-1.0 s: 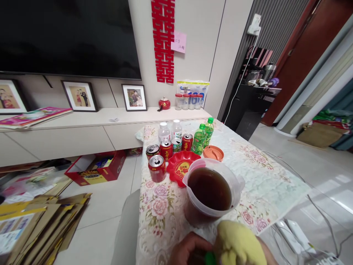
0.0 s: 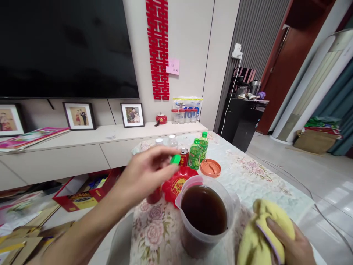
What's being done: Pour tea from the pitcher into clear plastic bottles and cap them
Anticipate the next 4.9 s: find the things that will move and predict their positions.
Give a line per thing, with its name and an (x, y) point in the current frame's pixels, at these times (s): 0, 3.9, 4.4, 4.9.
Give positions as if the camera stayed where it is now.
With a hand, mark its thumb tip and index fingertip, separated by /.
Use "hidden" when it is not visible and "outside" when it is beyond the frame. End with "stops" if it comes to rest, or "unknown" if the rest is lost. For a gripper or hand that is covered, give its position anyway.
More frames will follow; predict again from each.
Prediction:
clear plastic pitcher: (205, 215) hidden hidden (213, 217)
orange pitcher lid: (210, 168) (209, 167) (233, 156) hidden

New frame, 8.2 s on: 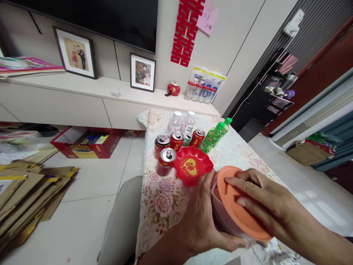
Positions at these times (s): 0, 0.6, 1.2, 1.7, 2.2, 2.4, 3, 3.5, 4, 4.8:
yellow cloth: (279, 235) (279, 235) (279, 235) (279, 235) (279, 235) (279, 235) (279, 235) (279, 235) (279, 235) (263, 228)
clear plastic pitcher: (229, 217) (226, 214) (237, 214) (251, 221) (272, 232) (273, 233) (278, 178) (280, 153) (239, 147) (240, 150)
orange pitcher lid: hidden hidden (252, 201) (270, 208) (294, 218) (294, 220) (309, 165) (316, 137) (252, 134) (250, 137)
left hand: (247, 253)/(213, 173) (247, 255)/(213, 172) (235, 242)/(207, 172) unknown
right hand: (243, 196)/(223, 182) (247, 200)/(224, 183) (269, 186)/(258, 167) (280, 203)/(253, 183) (263, 202)/(248, 174) (265, 203)/(249, 176) unknown

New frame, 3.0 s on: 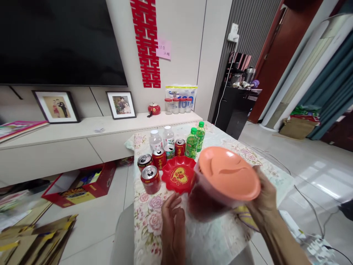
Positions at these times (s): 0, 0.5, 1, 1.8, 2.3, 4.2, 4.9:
yellow cloth: (246, 216) (246, 216) (246, 216) (236, 213) (218, 233) (205, 198) (205, 198)
clear plastic pitcher: (221, 168) (229, 143) (213, 146) stops
orange pitcher lid: (228, 151) (239, 125) (218, 133) stops
left hand: (177, 205)/(174, 197) (201, 218)/(209, 202) (201, 209)/(208, 206) (219, 215)/(217, 197) (224, 236)/(237, 231) (168, 200)/(176, 226) (192, 210)/(195, 205)

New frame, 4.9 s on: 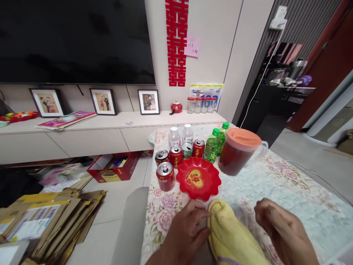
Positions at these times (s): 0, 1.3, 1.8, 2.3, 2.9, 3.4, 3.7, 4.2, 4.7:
clear plastic bottle: (175, 138) (172, 133) (202, 158) (197, 159) (199, 160) stops
white bottle cap: (174, 129) (172, 121) (203, 149) (198, 150) (200, 147) (201, 147) (202, 148) (216, 165) (226, 199)
left hand: (207, 222)/(211, 218) (175, 133)/(170, 124) (203, 162)/(199, 149) (202, 165)/(192, 150) stops
right hand: (263, 204)/(261, 223) (246, 191)/(249, 205) (246, 189)/(248, 201) (237, 178)/(239, 190) (202, 150)/(200, 151) (203, 152)/(197, 151) (202, 154)/(195, 152) (209, 163)/(212, 161) (228, 201)/(232, 200)

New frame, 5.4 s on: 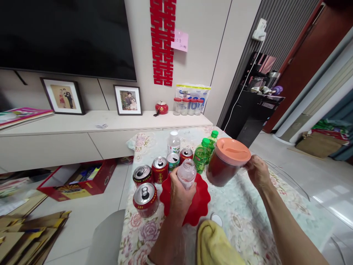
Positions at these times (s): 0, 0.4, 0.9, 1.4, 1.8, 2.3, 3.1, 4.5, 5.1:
clear plastic pitcher: (226, 165) (228, 168) (235, 180) (226, 182) (217, 184) (214, 185) stops
orange pitcher lid: (233, 150) (236, 153) (243, 160) (231, 161) (222, 161) (218, 162) stops
right hand: (250, 155)/(253, 165) (254, 160)/(261, 175) (264, 163)/(270, 175) unknown

